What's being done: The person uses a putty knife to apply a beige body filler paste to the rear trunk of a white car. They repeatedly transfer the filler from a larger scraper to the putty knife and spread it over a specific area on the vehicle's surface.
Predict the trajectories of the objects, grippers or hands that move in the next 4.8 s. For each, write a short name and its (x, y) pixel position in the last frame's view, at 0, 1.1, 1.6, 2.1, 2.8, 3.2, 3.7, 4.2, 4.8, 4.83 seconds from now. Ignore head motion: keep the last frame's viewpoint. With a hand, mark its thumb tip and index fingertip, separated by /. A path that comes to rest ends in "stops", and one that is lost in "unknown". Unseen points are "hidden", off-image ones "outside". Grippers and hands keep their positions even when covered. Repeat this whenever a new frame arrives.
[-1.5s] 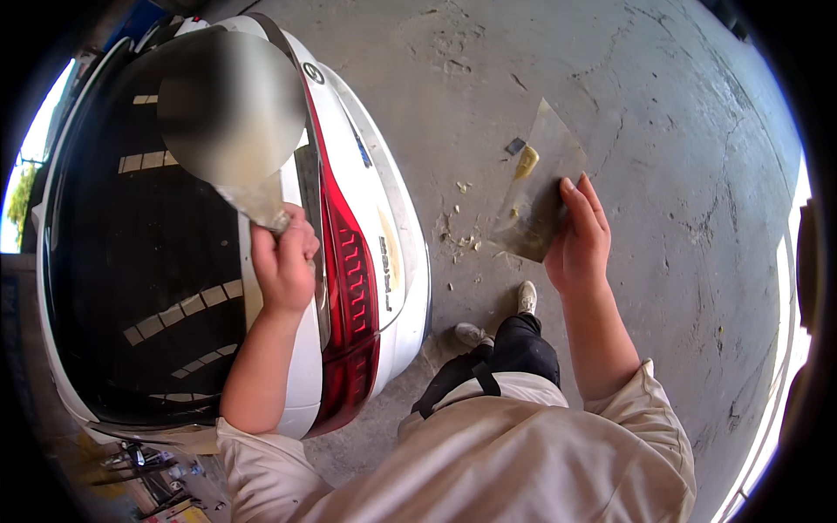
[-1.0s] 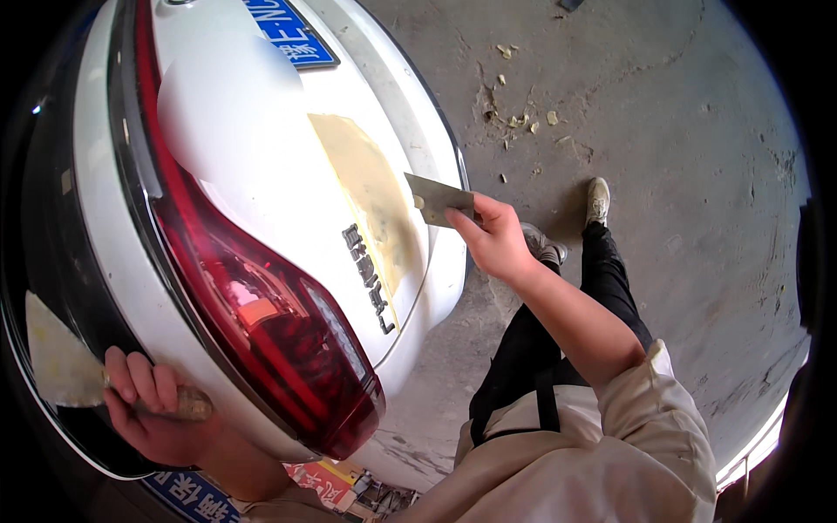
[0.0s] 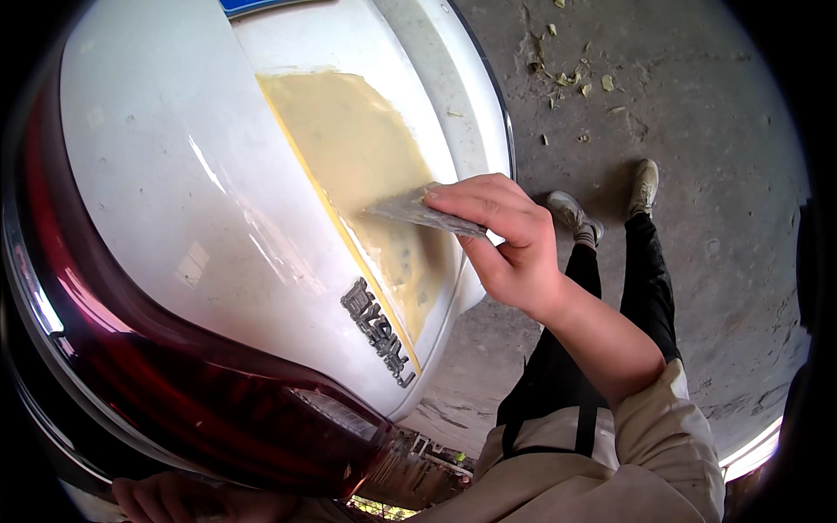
rectangular metal putty spreader: (425, 213) (445, 213) (403, 211) (415, 247) (434, 296) (460, 311) (667, 328) hidden hidden hidden
wide scraper with wooden handle: (94, 503) hidden (92, 494) (94, 498) (103, 510) (110, 505) (138, 439) outside outside outside
left hand: outside outside outside outside outside outside (172, 475)/(245, 467) outside outside outside
right hand: (474, 228)/(436, 202) (481, 230)/(447, 202) (451, 233)/(414, 204) (452, 272)/(416, 248) (460, 320)/(430, 306) (493, 328)/(464, 319) (663, 346)/(660, 336) unknown

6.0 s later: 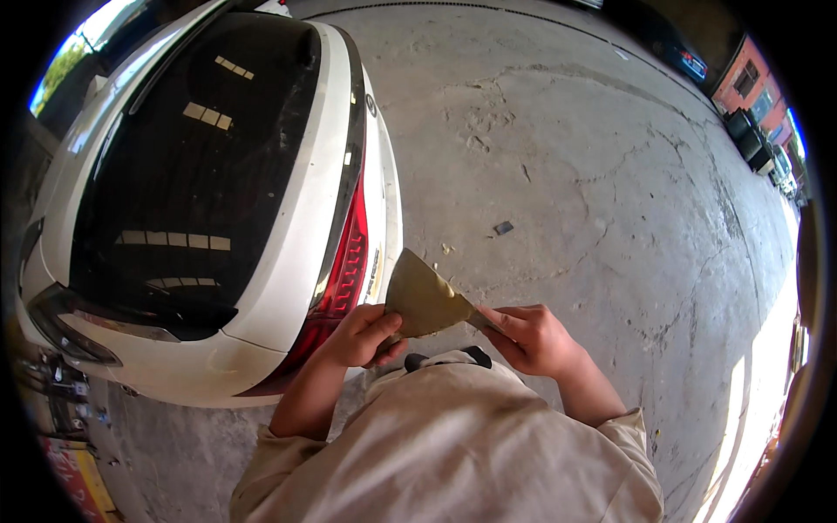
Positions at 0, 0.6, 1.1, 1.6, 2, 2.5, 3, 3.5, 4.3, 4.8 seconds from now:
rectangular metal putty spreader: (484, 323) (517, 269) (534, 289) (496, 260) (543, 271) (464, 340) (477, 296) (417, 242) (380, 207) (387, 219)
wide scraper with wooden handle: (418, 302) (492, 352) (456, 331) (468, 297) (460, 307) (426, 278) (333, 147) (339, 110) (348, 112) (358, 118)
left hand: (399, 309)/(414, 332) (472, 353)/(468, 388) (434, 333)/(444, 369) (444, 311)/(461, 345) (437, 320)/(449, 345) (405, 289)/(430, 321) (313, 157)/(344, 176) (322, 120)/(343, 135) (332, 124)/(345, 137) (344, 127)/(357, 140)
right hand: (497, 332)/(476, 304) (504, 250)/(497, 294) (525, 285)/(523, 312) (517, 274)/(497, 284) (544, 298)/(538, 289) (494, 348)/(494, 344) (479, 306)/(477, 302) (419, 248)/(419, 244) (387, 218)/(385, 211) (396, 230)/(393, 217)

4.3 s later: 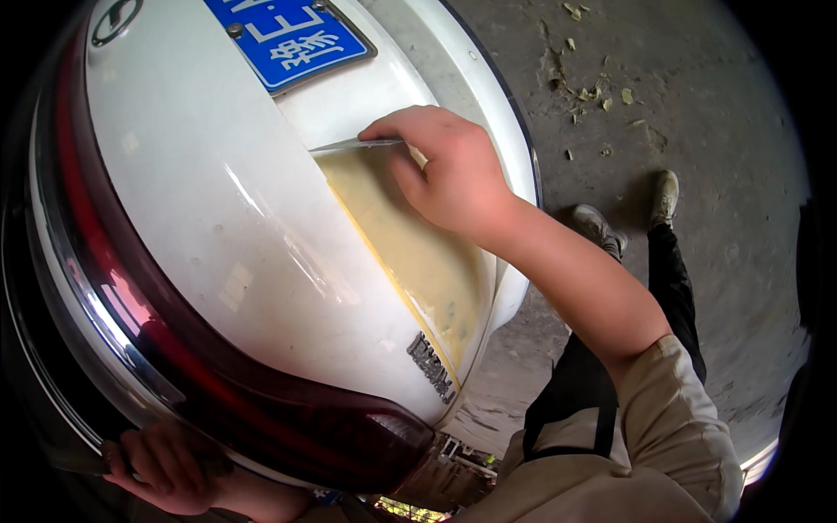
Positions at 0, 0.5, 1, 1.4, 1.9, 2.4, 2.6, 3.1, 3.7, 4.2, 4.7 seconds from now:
rectangular metal putty spreader: (360, 144) (407, 137) (423, 138) (418, 149) (422, 165) (462, 150) (496, 160) (429, 145) (429, 165) (443, 201) (466, 230)
wide scraper with wooden handle: (81, 463) (82, 465) (86, 464) (88, 466) (91, 469) (97, 470) (102, 476) (101, 477) (103, 477) (105, 476) (109, 483)
left hand: (107, 464)/(120, 464) (107, 468)/(122, 469) (108, 470)/(119, 465) (107, 470)/(120, 462) (108, 474)/(116, 459) (107, 474)/(114, 460) (109, 479)/(114, 460) stops
right hand: (402, 149)/(379, 141) (452, 144)/(419, 127) (456, 153)/(427, 135) (446, 165)/(416, 145) (454, 181)/(421, 163) (488, 172)/(473, 153) (504, 161)/(503, 144) (451, 163)/(433, 145) (453, 174)/(426, 163) (480, 208)/(445, 198) (495, 243)/(465, 232)

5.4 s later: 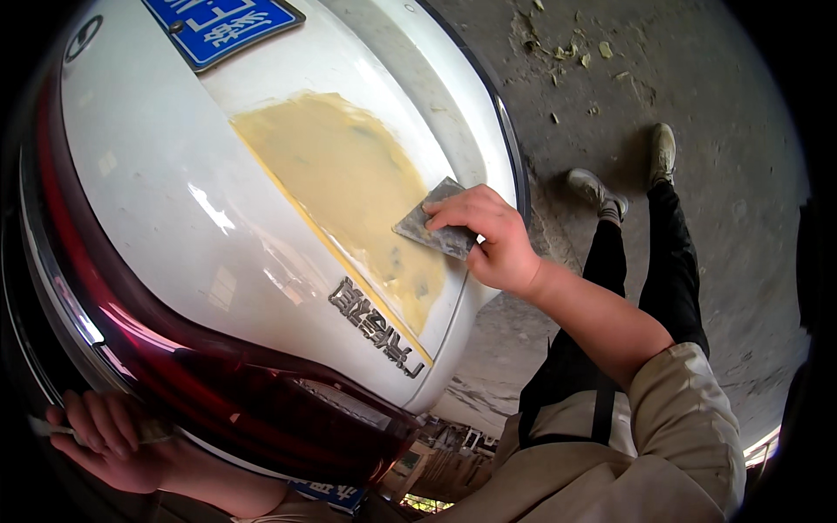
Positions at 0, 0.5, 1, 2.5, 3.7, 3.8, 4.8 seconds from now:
rectangular metal putty spreader: (438, 220) (451, 264) (567, 262) (284, 81) (367, 167) (372, 169) (454, 286)
wide scraper with wooden handle: (59, 429) (60, 434) (81, 426) hidden hidden hidden hidden
left hand: (60, 434)/(57, 407) (61, 441)/(56, 419) (118, 468)/(180, 457) (69, 418)/(66, 399) (68, 431)/(69, 406) stops
right hand: (482, 239)/(440, 225) (487, 289)/(453, 275) (590, 265)/(588, 222) (341, 74)/(302, 71) (404, 169)/(362, 153) (407, 174)/(367, 158) (466, 301)/(451, 289)

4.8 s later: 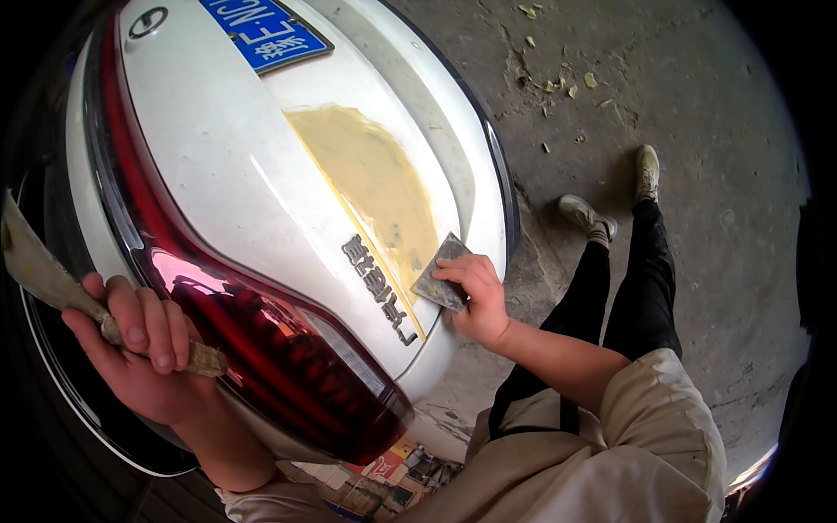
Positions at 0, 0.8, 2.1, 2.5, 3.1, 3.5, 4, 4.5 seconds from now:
rectangular metal putty spreader: (445, 275) (514, 335) (503, 363) (497, 80) (347, 112) (323, 111) (305, 117) (379, 68)
wide scraper with wooden handle: (50, 275) (331, 292) (328, 318) (44, 329) (42, 300) (42, 294) (42, 294) (53, 307)
left hand: (74, 317)/(99, 273) (291, 342)/(307, 375) (304, 350)/(286, 334) (116, 364)/(87, 319) (85, 339)/(109, 348) (73, 353)/(79, 313) (67, 357)/(58, 274) (110, 337)/(133, 300)
right hand: (456, 290)/(441, 274) (500, 325)/(452, 312) (551, 349)/(445, 241) (515, 116)/(500, 78) (386, 114)/(362, 106) (361, 113)/(341, 107) (339, 120)/(317, 112) (396, 91)/(384, 71)

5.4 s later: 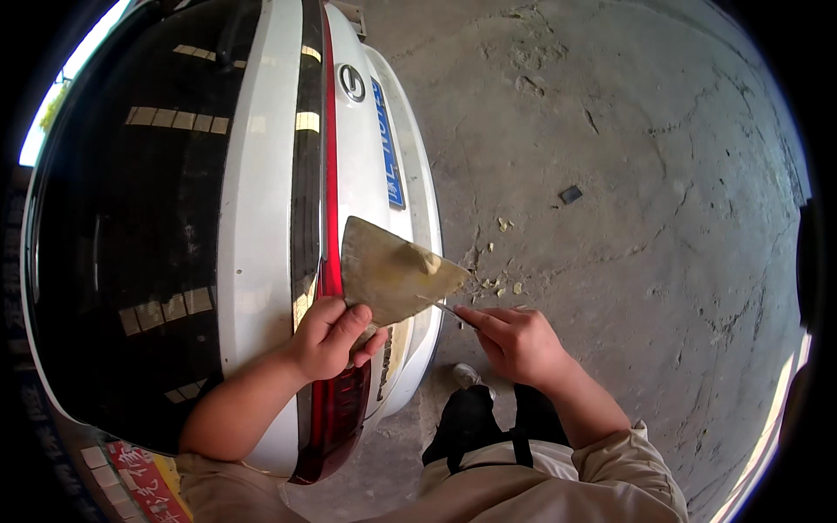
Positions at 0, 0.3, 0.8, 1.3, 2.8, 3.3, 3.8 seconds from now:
rectangular metal putty spreader: (447, 309) (464, 347) (541, 312) (435, 311) (402, 344) (395, 367) (453, 369)
wide scraper with wooden handle: (390, 277) (393, 337) (329, 259) (255, 208) hidden hidden hidden
left hand: (371, 318)/(379, 332) (371, 333)/(395, 316) (326, 291)/(339, 272) (261, 231)/(268, 238) unknown
right hand: (494, 335)/(470, 311) (476, 340)/(457, 302) (551, 300)/(525, 262) (441, 317)/(437, 309) (409, 360)/(402, 346) (403, 383)/(394, 369) (453, 378)/(455, 365)

